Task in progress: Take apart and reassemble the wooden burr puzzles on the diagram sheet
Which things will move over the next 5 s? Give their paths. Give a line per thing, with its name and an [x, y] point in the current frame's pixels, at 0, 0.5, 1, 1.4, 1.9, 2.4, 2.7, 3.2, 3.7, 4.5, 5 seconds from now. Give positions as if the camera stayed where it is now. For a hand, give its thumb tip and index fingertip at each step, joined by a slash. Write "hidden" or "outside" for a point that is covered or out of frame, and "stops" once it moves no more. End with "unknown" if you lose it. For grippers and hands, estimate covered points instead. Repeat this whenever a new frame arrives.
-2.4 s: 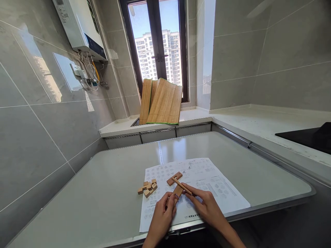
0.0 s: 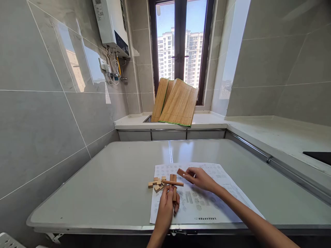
dark wooden burr puzzle: [173, 184] [171, 183] [169, 183] [169, 183] [173, 186] [178, 187] [179, 186] [180, 189] [211, 165] [215, 164] [215, 164]
dark notched wooden puzzle piece: [184, 174] [189, 173] [178, 181] [176, 184] hidden hidden hidden hidden hidden hidden hidden
left hand: [173, 186]/[177, 191] [169, 185]/[174, 190] [167, 184]/[171, 197] [166, 184]/[170, 196] [169, 186]/[175, 200] [183, 196]/[182, 183] [184, 195]/[183, 183] [191, 201]/[184, 196] [187, 199]/[180, 202] [186, 198]/[182, 205] [174, 191]/[173, 193]
right hand: [184, 175]/[186, 178] [192, 168]/[188, 169] [188, 178]/[185, 183] [183, 186]/[180, 182] [181, 187]/[177, 187] [184, 186]/[181, 189] [184, 188]/[185, 196] [186, 191]/[186, 200] [212, 166]/[214, 172] [205, 181]/[208, 185] [197, 194]/[198, 200]

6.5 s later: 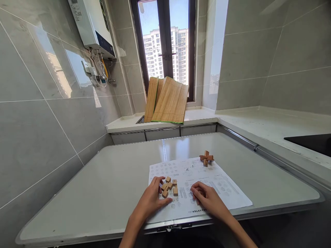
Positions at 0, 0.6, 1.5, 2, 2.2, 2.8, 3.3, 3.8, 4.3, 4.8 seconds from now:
light notched wooden puzzle piece: [165, 187] [169, 189] [168, 192] [169, 188] [171, 188] [173, 187] [165, 186] [162, 189] hidden hidden
light notched wooden puzzle piece: [170, 187] [175, 192] stops
light notched wooden puzzle piece: [175, 187] [177, 187] [179, 187] [182, 183] [181, 182] [180, 180] [183, 181] [179, 186] [169, 183] [166, 184]
left hand: [171, 200]/[167, 180] [177, 206]/[170, 178] [175, 205]/[169, 184] [178, 200]/[169, 177] [180, 201]/[171, 177] [180, 201]/[173, 175] [171, 194]/[165, 178] [170, 193]/[168, 179] [165, 182]/[171, 183] [162, 181]/[166, 187]
right hand: [191, 187]/[192, 193] [192, 187]/[192, 193] [181, 194]/[178, 190] [185, 190]/[182, 183] [186, 191]/[183, 182] [187, 186]/[181, 182] [188, 184]/[185, 181] [184, 187]/[181, 185] [176, 202]/[174, 195] [178, 201]/[176, 200]

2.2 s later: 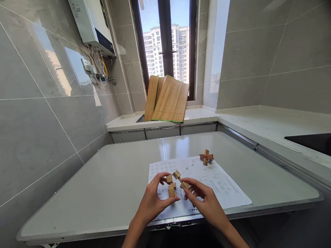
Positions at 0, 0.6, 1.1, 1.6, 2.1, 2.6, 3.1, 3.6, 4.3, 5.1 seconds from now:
light notched wooden puzzle piece: [170, 186] [172, 185] [164, 184] [161, 187] hidden hidden hidden hidden [160, 184] [160, 184]
light notched wooden puzzle piece: [174, 189] [174, 189] [174, 189] [174, 189] [174, 192] [174, 192] [167, 200] [167, 198] [167, 188] [177, 193]
light notched wooden puzzle piece: [180, 180] [179, 179] [182, 179] [178, 184] [168, 181] [165, 182] [166, 182] [168, 186] [171, 187] [173, 186]
left hand: [178, 199]/[170, 176] [179, 199]/[172, 174] [170, 192]/[164, 177] [169, 191]/[167, 177] [164, 181]/[170, 182] [161, 180]/[165, 186] [161, 179]/[164, 185] [163, 178]/[168, 178] [166, 184]/[176, 186] [179, 199]/[185, 196]
right hand: [184, 190]/[182, 181] [186, 184]/[180, 180] [187, 183]/[185, 179] [183, 186]/[180, 183] [175, 200]/[173, 193] [177, 200]/[175, 198] [172, 212]/[169, 206] [170, 213]/[169, 205] [180, 185]/[177, 180] [181, 184]/[181, 182]

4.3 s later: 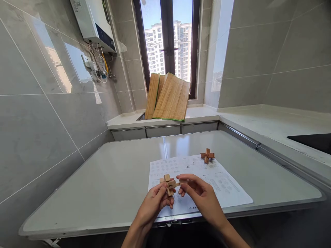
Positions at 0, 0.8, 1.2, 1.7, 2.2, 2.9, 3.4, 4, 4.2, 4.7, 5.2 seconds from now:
light notched wooden puzzle piece: [162, 181] [162, 181] [162, 181] [162, 185] [162, 189] [166, 198] [172, 205] [177, 210] [181, 209] [178, 205] [182, 192]
light notched wooden puzzle piece: [169, 186] [179, 191] [179, 191] [170, 189] [154, 187] [163, 195] [170, 204] [175, 207] [180, 207] [176, 203] [181, 190]
light notched wooden puzzle piece: [173, 185] [175, 184] [175, 188] [168, 186] [154, 183] [163, 190] [169, 196] [174, 201] [179, 202] [175, 199] [181, 190]
left hand: [168, 181]/[178, 184] [181, 197]/[187, 194] [184, 201]/[179, 174] [171, 189]/[172, 178] [154, 184]/[156, 178] [163, 193]/[165, 182] [171, 201]/[177, 189] [186, 233]/[181, 196] [191, 234]/[186, 196] [187, 223]/[180, 188] [179, 213]/[173, 179]
right hand: [182, 183]/[179, 178] [183, 182]/[182, 179] [183, 181]/[182, 183] [182, 177]/[178, 180] [162, 192]/[163, 185] [172, 198]/[172, 193] [174, 198]/[176, 195] [182, 212]/[180, 194] [186, 212]/[181, 196] [182, 199]/[181, 198] [189, 185]/[189, 197]

